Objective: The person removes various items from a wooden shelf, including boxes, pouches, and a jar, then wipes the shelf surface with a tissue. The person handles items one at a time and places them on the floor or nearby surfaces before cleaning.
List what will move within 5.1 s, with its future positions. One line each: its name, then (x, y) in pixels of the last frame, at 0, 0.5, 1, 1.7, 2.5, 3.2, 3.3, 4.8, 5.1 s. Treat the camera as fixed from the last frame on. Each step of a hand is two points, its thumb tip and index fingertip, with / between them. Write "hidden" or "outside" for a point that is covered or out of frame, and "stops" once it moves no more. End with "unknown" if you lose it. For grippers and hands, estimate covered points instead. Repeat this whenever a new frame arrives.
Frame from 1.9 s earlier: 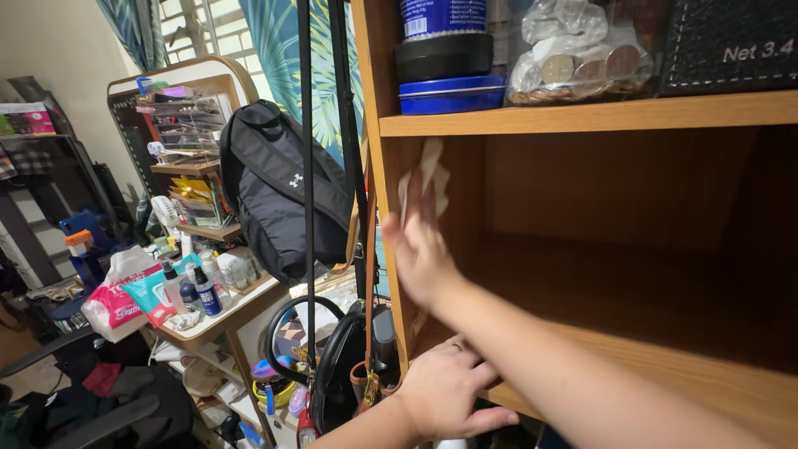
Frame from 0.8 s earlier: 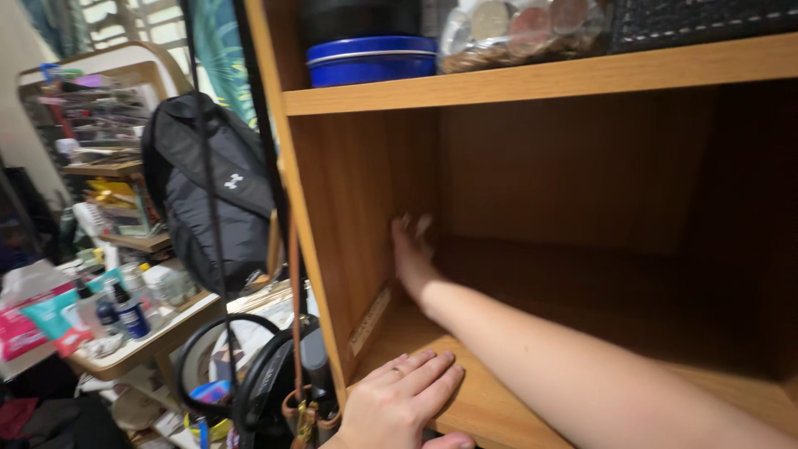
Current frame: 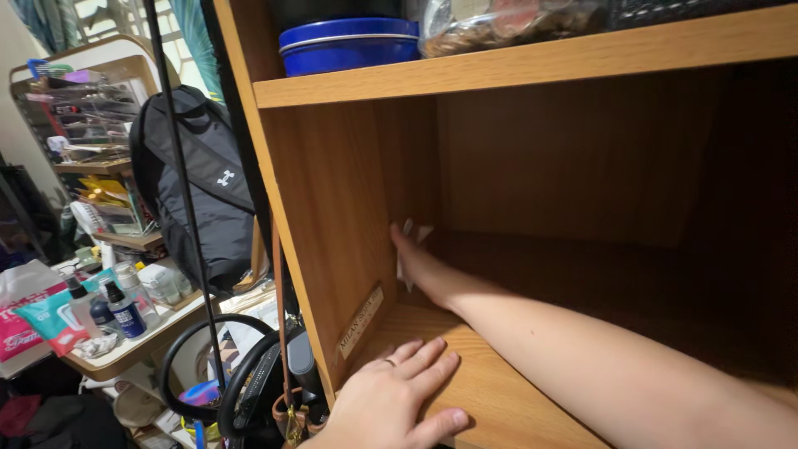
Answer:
white tissue: (411, 247) (401, 163) (411, 242) (431, 211) (445, 258) (788, 275) outside outside outside
left hand: (460, 423)/(447, 354) (457, 384)/(431, 335) (456, 383)/(431, 336) (459, 382)/(436, 335) (454, 395)/(435, 348) (446, 395)/(433, 346) (444, 395)/(432, 347) (434, 392)/(423, 354) (432, 394)/(423, 356)
right hand: (392, 223)/(398, 229) (379, 153)/(396, 130) (394, 231)/(396, 229) (426, 185)/(416, 194) (519, 221)/(438, 231) (690, 390)/(768, 356) outside outside outside

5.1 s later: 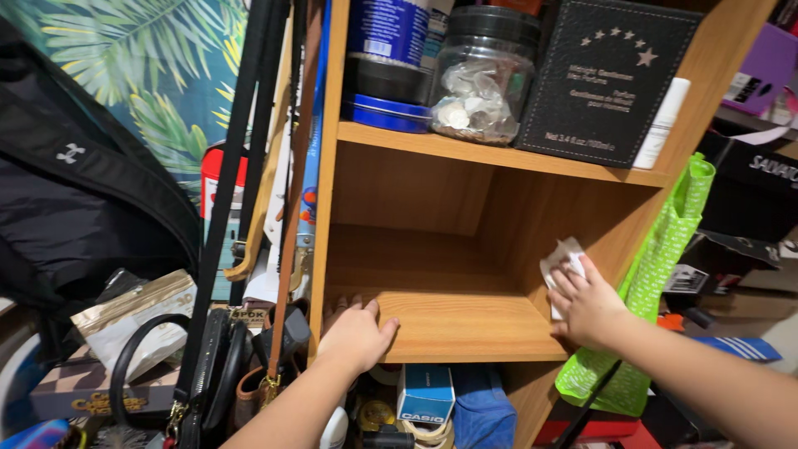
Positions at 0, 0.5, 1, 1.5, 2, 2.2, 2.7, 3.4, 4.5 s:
white tissue: (564, 271) (567, 216) (562, 282) (553, 210) (536, 232) (548, 268) (544, 218) (530, 259) (508, 225)
right hand: (555, 329)/(554, 288) (554, 266)/(556, 228) (553, 342)/(552, 298) (540, 242)/(546, 203) (528, 291)/(524, 253) (542, 329)/(544, 287) (531, 269)/(533, 235) (530, 303)/(524, 275) (508, 262)/(504, 250)

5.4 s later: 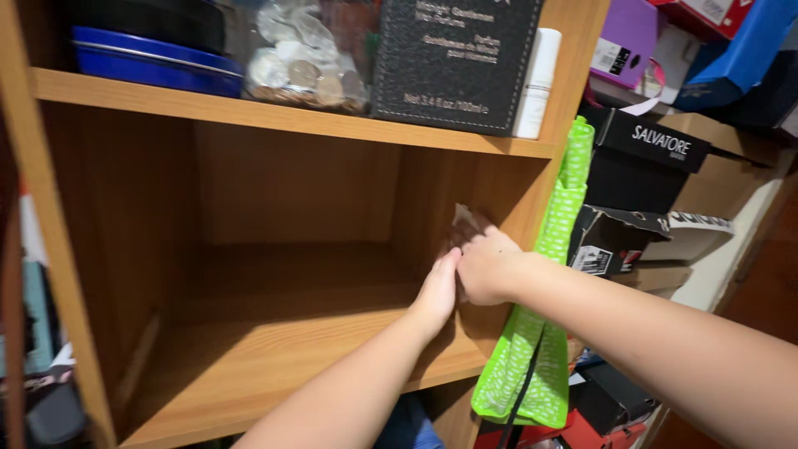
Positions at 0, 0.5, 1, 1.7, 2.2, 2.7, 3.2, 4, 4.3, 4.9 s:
white tissue: (465, 231) (452, 245) (469, 236) (456, 235) (429, 184) (452, 194) (435, 162) (433, 243) (450, 257) (398, 255)
left hand: (454, 246)/(469, 248) (461, 223)/(431, 225) (472, 227)/(451, 212) (457, 221)/(446, 211) (426, 169)/(418, 164) (450, 183)/(434, 173) (433, 152)/(423, 144) (429, 228)/(415, 231) (462, 247)/(462, 251) (374, 224)/(405, 218)
right hand: (468, 284)/(455, 249) (482, 257)/(483, 236) (481, 240)/(476, 227) (479, 233)/(473, 226) (475, 236)/(470, 228) (478, 236)/(472, 227) (478, 231)/(472, 222) (471, 237)/(468, 227) (469, 232)/(466, 221) (442, 246)/(429, 249)

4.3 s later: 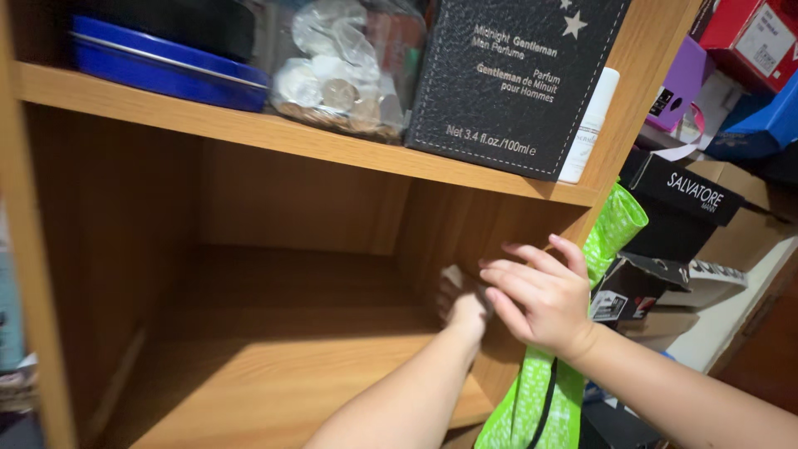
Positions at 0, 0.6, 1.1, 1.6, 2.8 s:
white tissue: (459, 287) (411, 303) (394, 381) (400, 321) (331, 414)
left hand: (473, 279)/(472, 282) (388, 268)/(422, 265) (282, 380)/(267, 354) (247, 404)/(230, 382) (232, 401)/(227, 393)
right hand: (491, 287)/(488, 275) (460, 300)/(445, 299) (394, 398)/(396, 374) (363, 345)/(381, 325) outside/(320, 414)

